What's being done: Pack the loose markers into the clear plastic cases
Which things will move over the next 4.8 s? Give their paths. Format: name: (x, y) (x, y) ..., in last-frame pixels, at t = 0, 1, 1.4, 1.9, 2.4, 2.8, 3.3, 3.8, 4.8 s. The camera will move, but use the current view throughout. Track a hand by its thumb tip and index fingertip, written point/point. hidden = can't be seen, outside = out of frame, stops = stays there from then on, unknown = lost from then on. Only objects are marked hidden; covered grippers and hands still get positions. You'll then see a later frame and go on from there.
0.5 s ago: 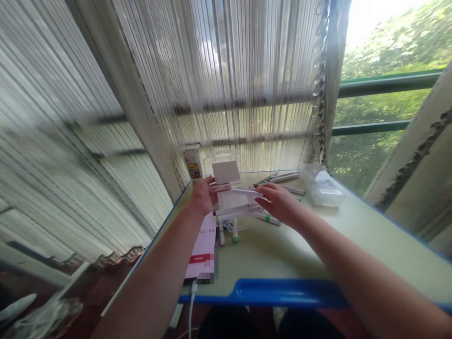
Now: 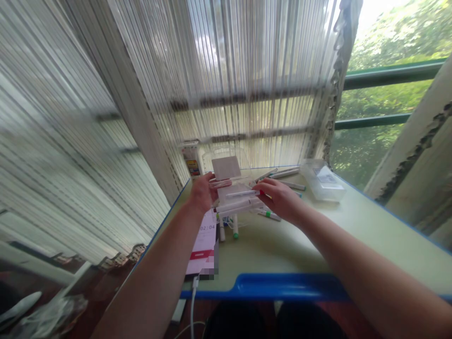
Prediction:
clear plastic marker case with handle: (232, 186) (233, 187) (234, 187) (236, 187) (236, 188) (222, 176) (220, 172) (233, 183) (235, 186)
white marker with red band: (245, 193) (242, 196) (243, 199) (242, 203) (240, 204) (232, 183) (231, 179) (240, 194) (242, 201)
left hand: (215, 175)/(224, 173) (216, 176)/(226, 172) (218, 176)/(228, 173) (219, 176)/(231, 175) (219, 176)/(231, 175) (202, 174)/(210, 168) (200, 172)/(207, 166) (214, 176)/(225, 173) (218, 176)/(228, 174)
right hand: (257, 194)/(250, 192) (253, 195)/(252, 196) (252, 199)/(253, 200) (248, 203)/(247, 202) (247, 204)/(243, 202) (259, 184)/(257, 173) (256, 188)/(254, 171) (270, 186)/(268, 190) (252, 193)/(252, 185)

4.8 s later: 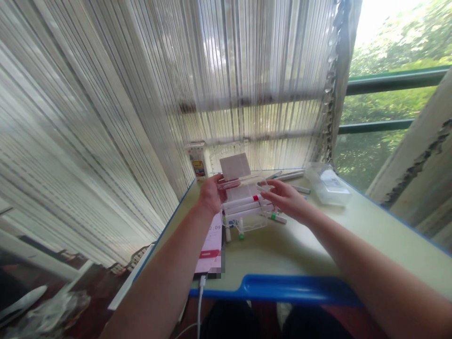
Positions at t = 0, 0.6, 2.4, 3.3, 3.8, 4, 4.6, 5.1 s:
white marker with green band: (270, 216) hidden (268, 216) (264, 180) (251, 196) stops
right hand: (258, 193)/(258, 185) (254, 198)/(261, 183) (271, 218)/(269, 217) (271, 187)/(269, 186) (261, 199)/(258, 197) (260, 198)/(259, 197) (260, 198)/(260, 198) (260, 202)/(257, 202)

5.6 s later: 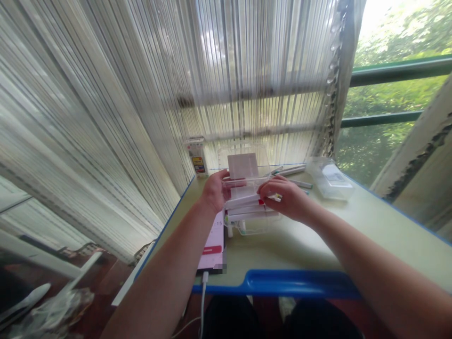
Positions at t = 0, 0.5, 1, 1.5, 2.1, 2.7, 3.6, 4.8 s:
clear plastic marker case with handle: (246, 186) (245, 186) (246, 186) (245, 184) (245, 181) (245, 180) (250, 184) (233, 175)
white marker with red band: (251, 204) (250, 205) (251, 204) (251, 202) (251, 199) (253, 198) (254, 205) (243, 190)
white marker with green band: (251, 199) (250, 199) (250, 199) (252, 199) (250, 193) (251, 192) (253, 198) (241, 184)
right hand: (262, 198)/(262, 202) (264, 199)/(261, 206) (260, 197)/(257, 203) (260, 199)/(256, 199) (266, 184)/(262, 177) (262, 187)/(267, 171) (257, 194)/(262, 179) (277, 192)/(272, 193)

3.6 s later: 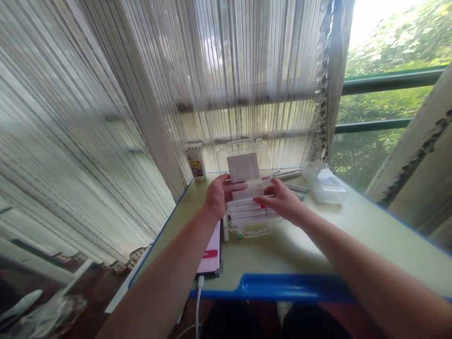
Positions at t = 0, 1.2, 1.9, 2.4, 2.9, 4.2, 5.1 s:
clear plastic marker case with handle: (246, 187) (231, 179) (228, 175) (233, 181) (239, 185) (239, 182) (239, 181)
white marker with red band: (251, 208) (240, 193) (238, 190) (242, 196) (245, 201) stops
white marker with green band: (249, 202) (238, 187) (235, 185) (240, 190) (244, 196) stops
white marker with black band: hidden (263, 206) (261, 208) (271, 173) (271, 182) (271, 189) (275, 212)
left hand: (229, 175)/(239, 175) (213, 171)/(222, 169) (210, 169)/(219, 168) (215, 171)/(226, 170) (221, 173)/(231, 173) stops
right hand: (253, 198)/(259, 183) (273, 195)/(269, 197) (268, 212)/(269, 212) (277, 183)/(275, 188) (269, 192)/(267, 191) (265, 194)/(264, 193) (261, 195)/(250, 190)

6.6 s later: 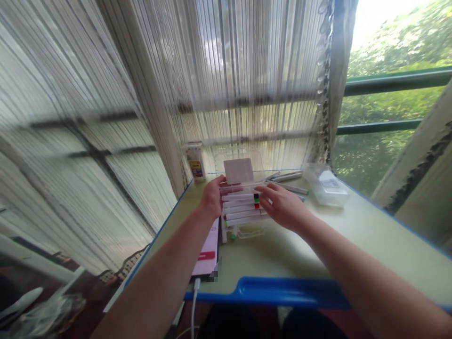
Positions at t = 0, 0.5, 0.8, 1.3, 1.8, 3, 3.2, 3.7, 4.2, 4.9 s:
clear plastic marker case with handle: (242, 189) (242, 187) (242, 187) (245, 190) (234, 178) (225, 176) (226, 178) (234, 187) (247, 198) (249, 200)
white marker with red band: (247, 208) (248, 206) (248, 207) (248, 211) (243, 196) (232, 192) (234, 195) (240, 203) (250, 214) (252, 217)
white marker with green band: (246, 202) (247, 201) (247, 202) (247, 204) (242, 191) (231, 187) (232, 189) (239, 197) (250, 208) (252, 211)
white marker with black band: (246, 197) (246, 194) (246, 195) (246, 198) (240, 185) (228, 182) (230, 183) (237, 191) (248, 202) (251, 204)
white marker with dark end: hidden hidden hidden hidden hidden (242, 221) (246, 219) (279, 162) (251, 193) (251, 196)
left hand: (225, 176)/(236, 178) (224, 175)/(234, 176) (224, 174)/(233, 176) (227, 176)/(235, 176) (213, 170)/(221, 170) (205, 168)/(213, 167) (206, 169)/(215, 169) (217, 176)/(226, 176) (229, 184)/(236, 185) (232, 186)/(240, 187)
right hand: (260, 196)/(254, 191) (261, 194)/(255, 191) (261, 193)/(256, 192) (253, 205)/(242, 199) (268, 188)/(260, 178) (258, 215)/(249, 215) (259, 213)/(253, 213) (288, 172)/(284, 172) (263, 193)/(258, 192) (265, 199)/(260, 200)

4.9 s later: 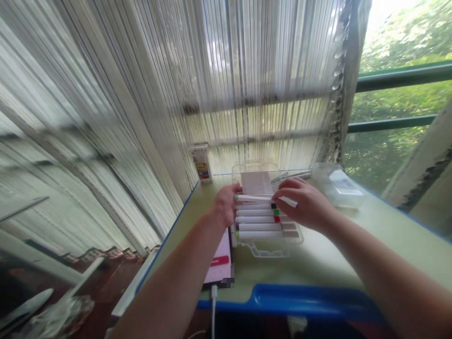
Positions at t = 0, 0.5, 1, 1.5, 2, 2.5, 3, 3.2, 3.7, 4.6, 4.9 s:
clear plastic marker case with handle: (261, 202) (262, 198) (266, 195) (267, 195) (276, 197) (274, 196) (282, 199) (286, 195) (277, 188) (267, 189) (278, 218)
white marker with red band: (264, 219) (266, 217) (272, 213) (273, 213) (274, 204) hidden hidden hidden hidden (288, 193) (306, 211)
white marker with green band: (263, 213) (265, 209) (270, 205) (272, 206) (272, 199) hidden hidden hidden hidden (281, 192) (299, 213)
white marker with black band: (262, 206) (264, 203) (269, 199) (270, 200) (270, 195) hidden hidden hidden hidden (274, 192) (293, 215)
white marker with dark end: (263, 198) (263, 196) (268, 194) (269, 194) (269, 191) hidden hidden hidden hidden (268, 190) (288, 218)
left hand: (242, 187)/(251, 188) (242, 184)/(249, 184) (258, 198)/(263, 184) (258, 198)/(255, 179) (255, 197)/(257, 181) (256, 188)/(254, 177) (268, 195)/(267, 179) (274, 224)/(268, 175) (265, 185)/(265, 187) (232, 166)/(254, 173) (246, 177)/(252, 186)
right hand: (277, 200)/(272, 201) (280, 182)/(283, 178) (278, 191)/(275, 182) (278, 192)/(276, 182) (292, 189)/(273, 181) (307, 166)/(276, 176) (291, 177)/(278, 180) (306, 167)/(285, 179) (303, 170)/(291, 163) (293, 182)/(289, 173) (301, 193)/(289, 180)

